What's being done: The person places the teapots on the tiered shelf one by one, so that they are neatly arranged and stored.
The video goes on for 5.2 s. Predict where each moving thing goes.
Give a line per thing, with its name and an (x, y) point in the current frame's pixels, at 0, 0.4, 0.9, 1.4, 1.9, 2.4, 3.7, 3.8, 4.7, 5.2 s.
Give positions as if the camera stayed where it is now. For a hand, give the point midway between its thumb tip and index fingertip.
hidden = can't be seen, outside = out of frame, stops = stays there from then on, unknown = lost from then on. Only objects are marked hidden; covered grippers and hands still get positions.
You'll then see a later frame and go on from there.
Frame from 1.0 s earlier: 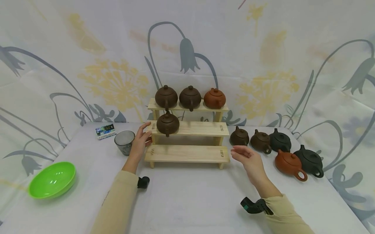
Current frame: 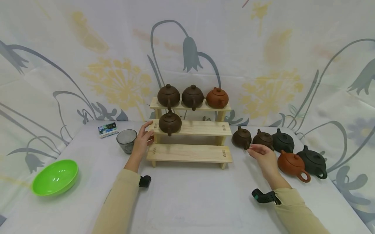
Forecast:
dark brown clay teapot: (241, 138) (241, 138) (242, 138) (245, 139) (245, 134) (233, 134) (197, 126) (195, 125) (192, 123) (192, 123)
right hand: (250, 147) (249, 146) (247, 146) (250, 148) (251, 145) (242, 147) (204, 138) (201, 137) (206, 138) (230, 144)

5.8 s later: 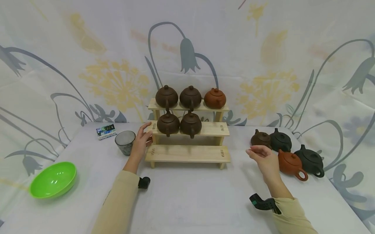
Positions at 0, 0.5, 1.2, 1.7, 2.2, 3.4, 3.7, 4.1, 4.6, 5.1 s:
dark brown clay teapot: (261, 140) (261, 140) (261, 140) (261, 142) (255, 144) (227, 134) (221, 132) (217, 128) (214, 125) (214, 125)
right hand: (249, 149) (263, 150) (268, 150) (262, 152) (256, 152) (234, 146) (227, 144) (222, 141) (218, 138) (227, 140)

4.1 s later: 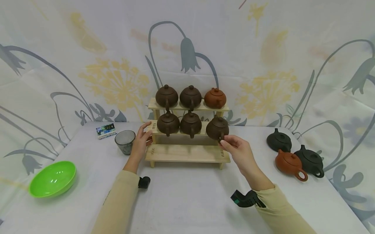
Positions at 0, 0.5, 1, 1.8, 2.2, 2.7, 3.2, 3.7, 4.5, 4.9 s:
red clay teapot: (288, 162) (288, 162) (288, 162) (288, 162) (288, 162) (288, 162) (288, 162) (289, 163) (285, 163) (268, 163)
right hand: (222, 141) (218, 138) (227, 140) (254, 154) (270, 159) (289, 165) (301, 169) (303, 176) (282, 173) (268, 173)

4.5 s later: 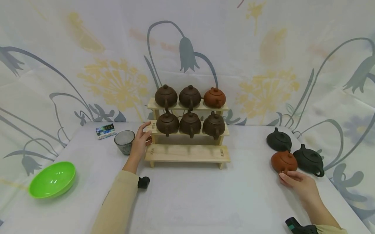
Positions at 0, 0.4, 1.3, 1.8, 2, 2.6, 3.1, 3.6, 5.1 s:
red clay teapot: (284, 162) (267, 163) (231, 159) (207, 158) (200, 157) (179, 152) (167, 149) stops
right hand: (282, 173) (268, 173) (235, 175) (213, 174) (205, 173) (183, 167) (168, 164) (163, 164) (230, 159)

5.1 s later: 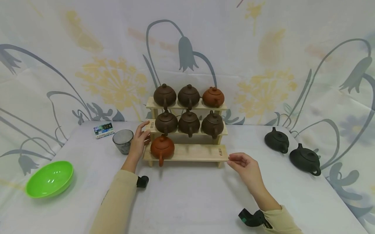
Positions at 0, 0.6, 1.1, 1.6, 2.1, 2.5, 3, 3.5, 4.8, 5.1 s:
black clay teapot: (277, 140) (277, 140) (277, 140) (277, 140) (276, 141) (274, 143) (259, 146) (246, 147) (201, 154) (193, 151)
right hand: (229, 158) (257, 157) (274, 152) (285, 148) (279, 151) (271, 151) (262, 154) (254, 160) (210, 170) (199, 166)

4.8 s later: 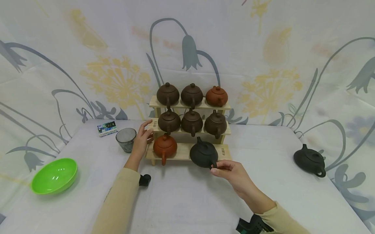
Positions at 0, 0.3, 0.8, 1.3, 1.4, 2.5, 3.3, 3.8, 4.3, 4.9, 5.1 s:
black clay teapot: (203, 154) (196, 151) (191, 148) stops
right hand: (213, 169) (202, 166) (192, 163) (191, 163) (194, 164) (246, 158) (282, 164) (302, 166) (322, 168) (311, 171) (301, 170)

